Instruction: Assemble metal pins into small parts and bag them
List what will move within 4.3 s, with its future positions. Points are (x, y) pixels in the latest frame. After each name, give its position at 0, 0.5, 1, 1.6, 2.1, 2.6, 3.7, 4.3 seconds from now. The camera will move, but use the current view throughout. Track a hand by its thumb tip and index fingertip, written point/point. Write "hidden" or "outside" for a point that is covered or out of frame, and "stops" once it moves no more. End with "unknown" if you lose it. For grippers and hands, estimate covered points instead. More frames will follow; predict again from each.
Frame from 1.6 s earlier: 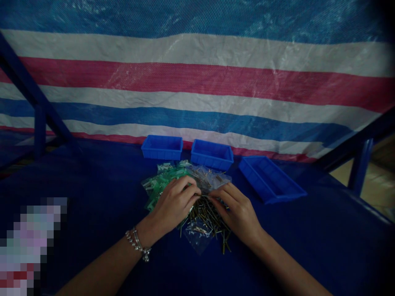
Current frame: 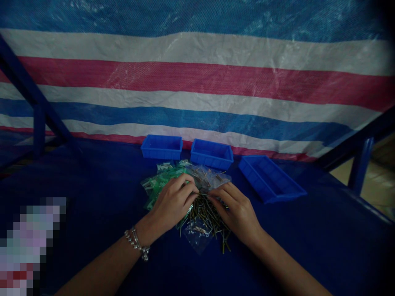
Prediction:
left hand: (196, 194)/(198, 194) (198, 196)/(199, 195) (197, 196)/(198, 196) (197, 197)/(195, 193) (101, 194)/(79, 187) (179, 180)/(182, 167) (200, 191)/(201, 190) (201, 191)/(201, 190)

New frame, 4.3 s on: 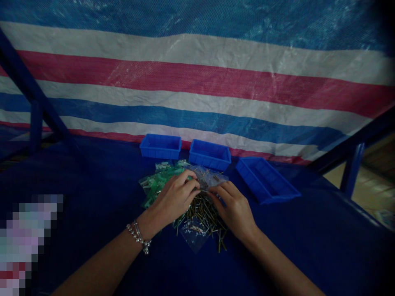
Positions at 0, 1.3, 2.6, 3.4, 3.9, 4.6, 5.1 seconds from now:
brass-colored metal pin: (204, 191) (205, 189) (239, 168) hidden hidden hidden hidden
left hand: (199, 190)/(199, 190) (199, 189)/(198, 189) (197, 191)/(199, 187) (196, 200)/(201, 200) (195, 196)/(199, 198) (195, 196)/(198, 199) (198, 199)/(203, 198)
right hand: (210, 194)/(208, 195) (212, 193)/(209, 192) (249, 172)/(246, 171) (266, 170)/(264, 164) (224, 196)/(214, 188) (210, 212)/(209, 212) (210, 206)/(209, 208)

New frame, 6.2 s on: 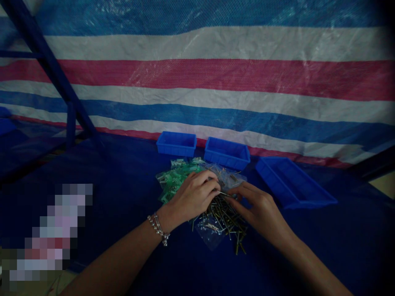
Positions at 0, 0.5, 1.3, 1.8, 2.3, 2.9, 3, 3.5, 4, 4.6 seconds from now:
brass-colored metal pin: (224, 194) (225, 190) (226, 190) (223, 188) (224, 188) (224, 188) (224, 188) (224, 187) (310, 162) (313, 172)
left hand: (218, 193)/(219, 193) (218, 190)/(219, 189) (219, 189)/(220, 190) (216, 187)/(217, 187) (216, 187)/(217, 187) (216, 187)/(217, 187) (216, 187)/(217, 187) (215, 187)/(217, 185) (210, 186)/(216, 183) (211, 187)/(216, 184)
right hand: (229, 198)/(226, 198) (232, 194)/(229, 193) (232, 193)/(228, 193) (231, 193)/(227, 188) (232, 193)/(228, 191) (233, 191)/(228, 191) (233, 192)/(228, 191) (233, 193)/(228, 192) (322, 167)/(324, 164) (322, 174)/(323, 175)

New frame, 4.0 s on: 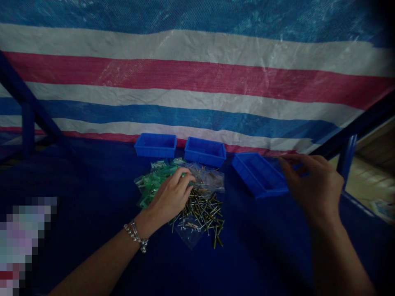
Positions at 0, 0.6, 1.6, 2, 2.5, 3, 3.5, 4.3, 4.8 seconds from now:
brass-colored metal pin: (273, 157) (276, 166) hidden hidden hidden hidden hidden hidden hidden
small clear plastic bag of parts: (214, 181) (214, 181) (212, 180) (212, 181) (219, 181) (208, 184) (203, 188) (206, 186) (205, 185)
left hand: (190, 187)/(195, 183) (190, 187)/(195, 184) (192, 189)/(196, 186) (192, 189)/(196, 187) (192, 190)/(196, 187) (199, 193)/(201, 189) (196, 190)/(195, 192) (201, 191)/(198, 186) (197, 185)/(197, 182)
right hand: (282, 161)/(283, 158) (283, 167)/(284, 167) (221, 176)/(222, 176) (221, 176)/(220, 178) (228, 174)/(228, 176) (215, 184)/(216, 189) (209, 190)/(209, 192) (213, 183)/(209, 191) (214, 183)/(208, 189)

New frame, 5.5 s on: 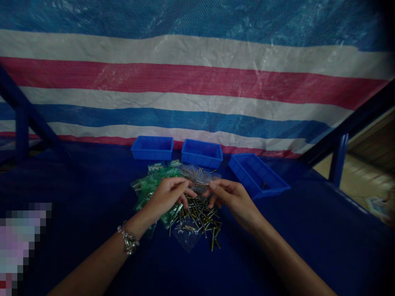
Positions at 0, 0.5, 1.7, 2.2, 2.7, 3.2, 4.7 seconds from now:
small clear plastic bag of parts: (199, 185) (198, 189) (199, 191) (198, 191) (198, 191) (199, 192) (213, 158)
left hand: (190, 181)/(194, 188) (192, 184)/(193, 189) (194, 194)/(193, 188) (194, 193)/(192, 186) (194, 194)/(193, 189) (195, 196)/(194, 191) (195, 197)/(195, 194)
right hand: (211, 183)/(206, 193) (206, 193)/(204, 187) (212, 186)/(205, 189) (211, 187)/(203, 190) (206, 193)/(205, 190) (206, 194)/(204, 190) (222, 154)/(223, 153)

